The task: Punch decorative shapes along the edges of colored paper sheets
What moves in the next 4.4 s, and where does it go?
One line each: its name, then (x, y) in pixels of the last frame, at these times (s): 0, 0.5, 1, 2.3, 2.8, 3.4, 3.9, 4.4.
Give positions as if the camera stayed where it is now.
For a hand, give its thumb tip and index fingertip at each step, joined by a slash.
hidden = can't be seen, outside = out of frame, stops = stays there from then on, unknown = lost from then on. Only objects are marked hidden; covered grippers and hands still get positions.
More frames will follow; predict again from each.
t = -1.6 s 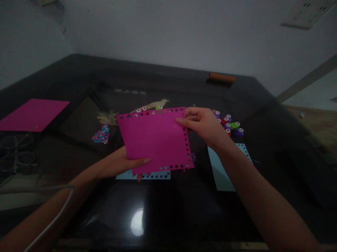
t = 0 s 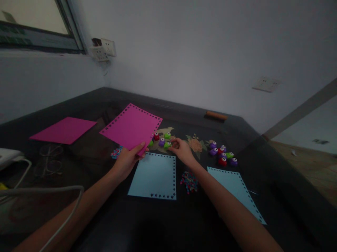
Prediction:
pink paper sheet with punched edges: (132, 129) (135, 128) (139, 130) (154, 135) (176, 144) (180, 145) stops
green craft punch: (168, 145) (168, 144) (168, 145) (206, 172) (208, 173) (204, 175) stops
left hand: (147, 144)/(145, 146) (148, 144)/(147, 149) (148, 146)/(150, 151) (164, 157)/(160, 164) (189, 168)/(187, 177) (190, 174)/(189, 184) (191, 176)/(189, 185) (188, 178)/(187, 189)
right hand: (169, 148)/(170, 143) (164, 148)/(167, 142) (166, 146)/(169, 143) (205, 176)/(204, 166) (206, 176)/(202, 166) (200, 181)/(198, 172) (200, 182)/(197, 173) (199, 185)/(198, 175)

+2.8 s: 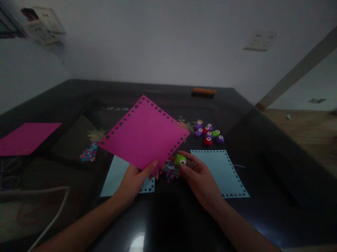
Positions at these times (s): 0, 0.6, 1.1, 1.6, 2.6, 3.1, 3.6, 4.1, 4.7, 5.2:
pink paper sheet with punched edges: (145, 134) (151, 134) (153, 133) (155, 134) (159, 144) stops
green craft punch: (181, 161) (176, 165) (176, 167) stops
left hand: (161, 159)/(161, 168) (163, 165)/(165, 175) (164, 167)/(164, 176) (163, 169)/(163, 180) (164, 173)/(166, 180) (167, 173)/(166, 183) stops
right hand: (179, 165)/(179, 153) (173, 171)/(174, 160) (174, 172)/(173, 162) (172, 175)/(173, 164) (171, 178)/(173, 166) stops

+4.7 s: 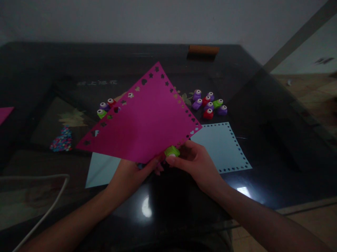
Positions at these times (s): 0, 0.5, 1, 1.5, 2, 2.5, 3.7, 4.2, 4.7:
pink paper sheet with punched edges: (146, 120) (146, 121) (145, 121) (145, 121) (144, 120) (144, 119) (134, 126) (135, 129) (137, 132)
left hand: (159, 157)/(160, 168) (159, 158)/(160, 169) (160, 158)/(160, 170) (158, 159)/(159, 170) (158, 159)/(159, 170) (158, 159)/(159, 170) (157, 159)/(160, 161) unknown

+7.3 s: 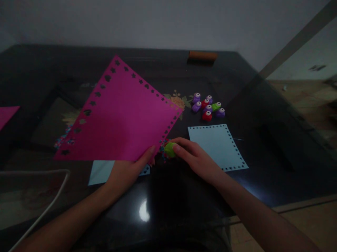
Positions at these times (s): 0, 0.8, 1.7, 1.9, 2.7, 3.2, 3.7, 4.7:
pink paper sheet with punched edges: (124, 118) (126, 118) (142, 125) (144, 126) (149, 123) (162, 129) (182, 144) (219, 136)
green craft punch: (171, 149) (184, 133) (190, 105) (188, 106) (194, 102) stops
left hand: (151, 148)/(150, 154) (152, 145)/(151, 157) (156, 148)/(155, 162) (158, 149)/(156, 164) (157, 149)/(154, 163) (164, 154)/(159, 170) (170, 166)/(161, 181) (180, 189)/(181, 186)
right hand: (170, 146)/(163, 148) (178, 143)/(180, 126) (188, 108)/(188, 104) (187, 109)/(187, 105) (194, 107)/(194, 98) (216, 137)/(211, 136) (205, 146)/(204, 145) (235, 130)/(235, 126)

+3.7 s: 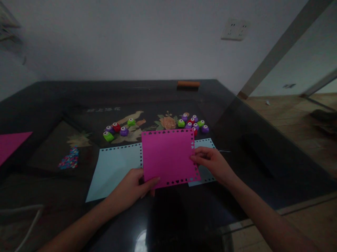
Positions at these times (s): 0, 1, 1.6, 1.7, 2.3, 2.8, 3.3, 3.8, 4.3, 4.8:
pink paper sheet with punched edges: (170, 157) (198, 149) (206, 159) (205, 159) (204, 159) stops
left hand: (160, 178)/(153, 193) (167, 197)/(170, 196) (180, 182)/(190, 177) (180, 182)/(189, 177) (182, 184)/(190, 173) (183, 185)/(190, 174) (183, 185)/(190, 174) (183, 186)/(190, 175) (183, 186)/(190, 174) (175, 184)/(190, 179)
right hand: (189, 158)/(190, 157) (212, 144)/(214, 140) (218, 152)/(218, 146) (217, 152)/(218, 146) (216, 152)/(217, 146) (216, 152)/(216, 146) (216, 152)/(218, 146) (216, 151)/(216, 147) (218, 150)/(218, 147) (218, 149)/(217, 146)

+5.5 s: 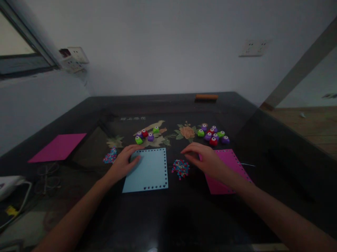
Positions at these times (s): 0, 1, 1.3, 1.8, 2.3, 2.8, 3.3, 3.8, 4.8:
light blue paper sheet with punched edges: (148, 169) (148, 169) (147, 168) (146, 169) (146, 159) (148, 159) (149, 156) (154, 147) (185, 139)
left hand: (140, 155)/(144, 149) (142, 164)/(142, 150) (142, 164)/(141, 151) (138, 154)/(135, 142) (136, 151)/(137, 148) (141, 160)/(142, 159) (141, 161)/(141, 163) (147, 162)/(145, 173) (175, 153)/(169, 160)
right hand: (186, 155)/(181, 155) (162, 162)/(163, 150) (164, 160)/(164, 156) (161, 156)/(167, 159) (163, 148)/(170, 152) (164, 148)/(171, 152) (165, 146)/(171, 150) (171, 137)/(178, 141) (201, 153)/(205, 156)

